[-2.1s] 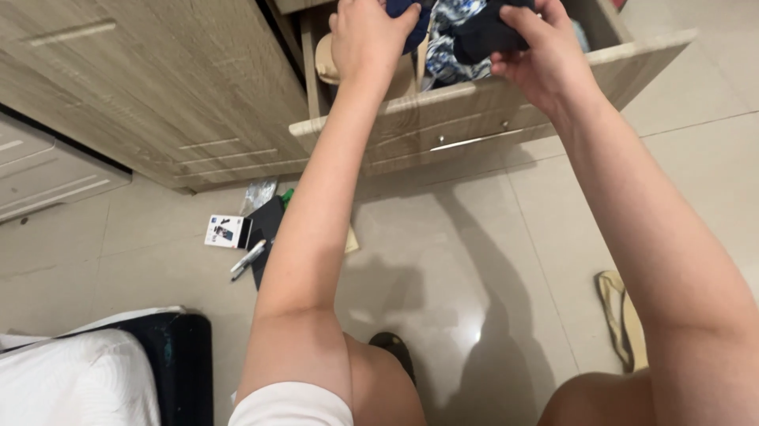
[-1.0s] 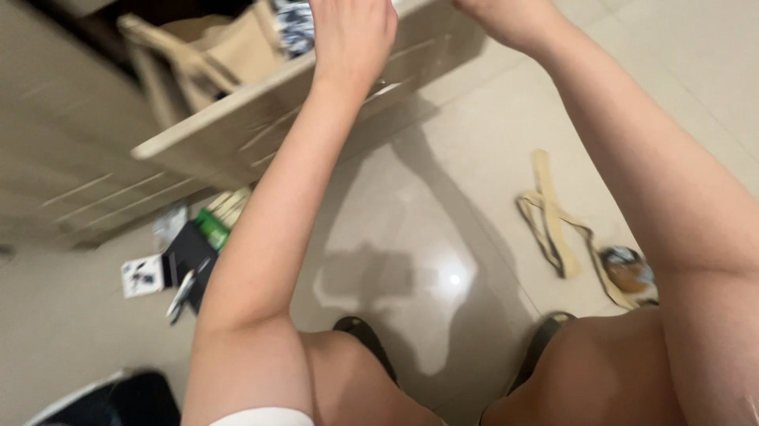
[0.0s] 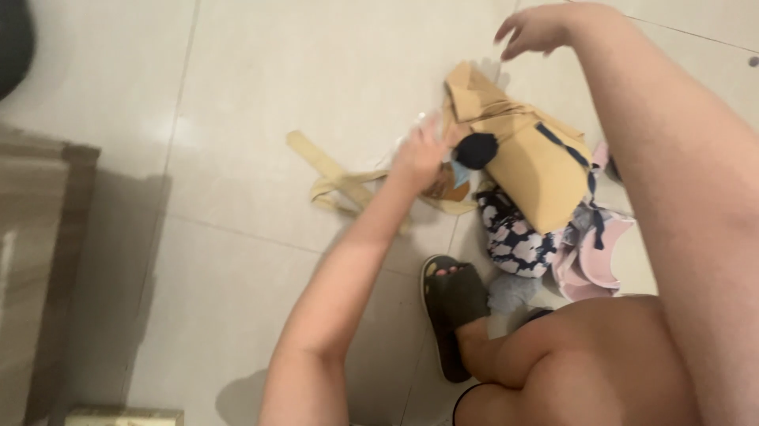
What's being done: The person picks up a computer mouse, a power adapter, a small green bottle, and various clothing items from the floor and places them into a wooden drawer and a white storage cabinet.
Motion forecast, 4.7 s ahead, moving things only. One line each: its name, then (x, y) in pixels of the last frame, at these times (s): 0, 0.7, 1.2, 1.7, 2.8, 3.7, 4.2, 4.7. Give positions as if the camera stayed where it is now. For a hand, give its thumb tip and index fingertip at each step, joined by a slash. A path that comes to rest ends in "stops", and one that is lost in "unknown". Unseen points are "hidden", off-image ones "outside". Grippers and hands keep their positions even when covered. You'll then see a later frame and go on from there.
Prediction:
blue and brown rolled socks: (448, 181) (468, 158) (387, 127) outside outside stops
black rolled socks: (476, 150) (472, 125) (396, 83) outside hidden hidden hidden hidden
folded yellow garment: (524, 151) (524, 151) (524, 151) (524, 151) (524, 151) (524, 151) (524, 151) (546, 113)
left hand: (434, 170)/(456, 120) (457, 158)/(466, 135) (371, 149)/(375, 109) outside unknown
right hand: (503, 59)/(498, 36) (489, 90)/(469, 77) (398, 95)/(380, 77) outside unknown

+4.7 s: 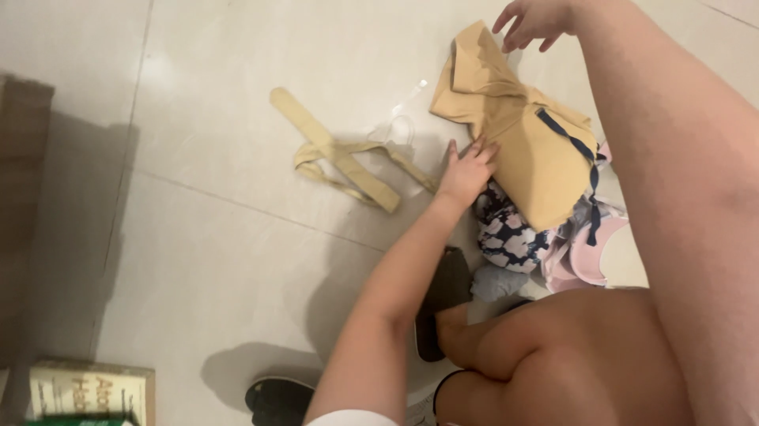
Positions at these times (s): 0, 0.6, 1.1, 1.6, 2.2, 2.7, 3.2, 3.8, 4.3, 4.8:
folded yellow garment: (519, 133) (486, 132) (456, 73) (211, 149) (136, 254) outside outside outside outside outside
yellow fabric belt with black buckle: (342, 160) (342, 160) (342, 160) (342, 160) (313, 219) (237, 299) outside outside outside outside
left hand: (481, 182)/(496, 163) (452, 170)/(456, 148) (373, 73)/(371, 55) (165, 171)/(153, 146) (86, 280)/(67, 264) outside outside outside outside outside
right hand: (509, 51)/(499, 27) (505, 53)/(493, 29) (481, 36)/(470, 16) (342, 192)/(332, 125) (303, 218)/(303, 206) (181, 286)/(174, 280) outside outside outside outside

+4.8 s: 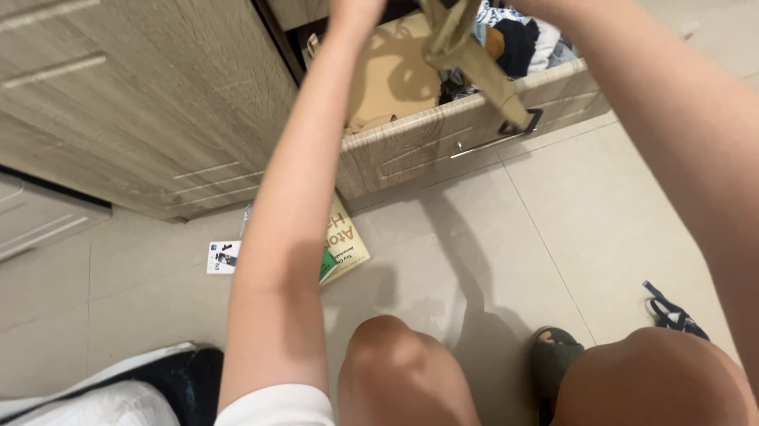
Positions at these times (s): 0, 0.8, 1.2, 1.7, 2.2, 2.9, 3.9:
yellow fabric belt with black buckle: (468, 57) (465, 115) (448, 92) (497, 88) (480, 101) (454, 121) (454, 121)
left hand: (399, 30)/(399, 27) (445, 64)/(427, 11) (429, 72)/(430, 64) (465, 67)/(456, 68) (463, 72)/(446, 69) (756, 183)/(745, 172) outside
right hand: (470, 32)/(462, 15) (433, 98)/(407, 54) (473, 132)/(441, 61) (523, 77)/(509, 66) (497, 68)/(508, 77) outside outside

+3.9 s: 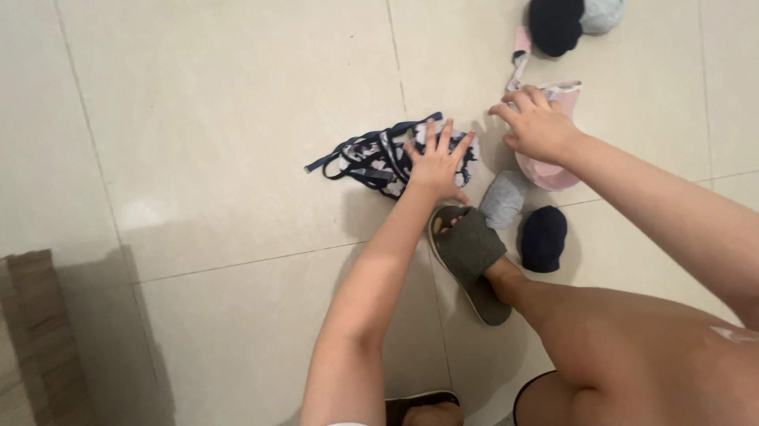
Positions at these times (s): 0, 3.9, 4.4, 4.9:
navy floral bra: (391, 157) outside outside hidden
pink and grey bra: (551, 136) hidden outside outside
left hand: (464, 209)/(471, 131) outside outside outside

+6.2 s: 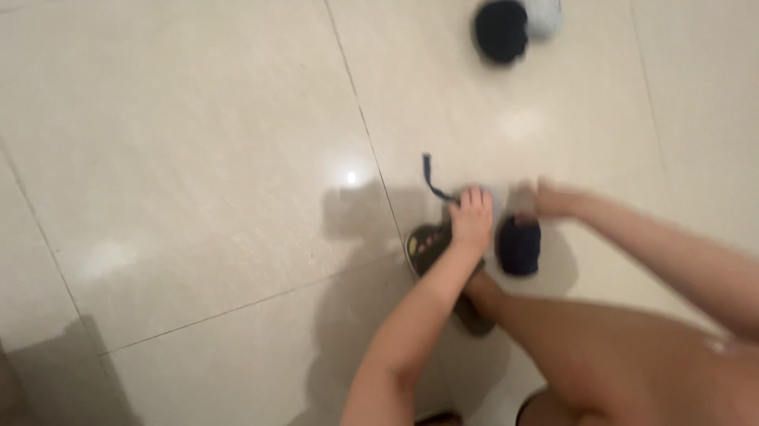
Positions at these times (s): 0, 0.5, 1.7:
grey rolled socks: (484, 201) (362, 201) hidden
navy rolled socks: (518, 245) (435, 244) hidden
left hand: (495, 227)/(486, 192) (356, 225)/(354, 185) unknown
right hand: (518, 211)/(519, 181) (427, 248)/(426, 207) unknown

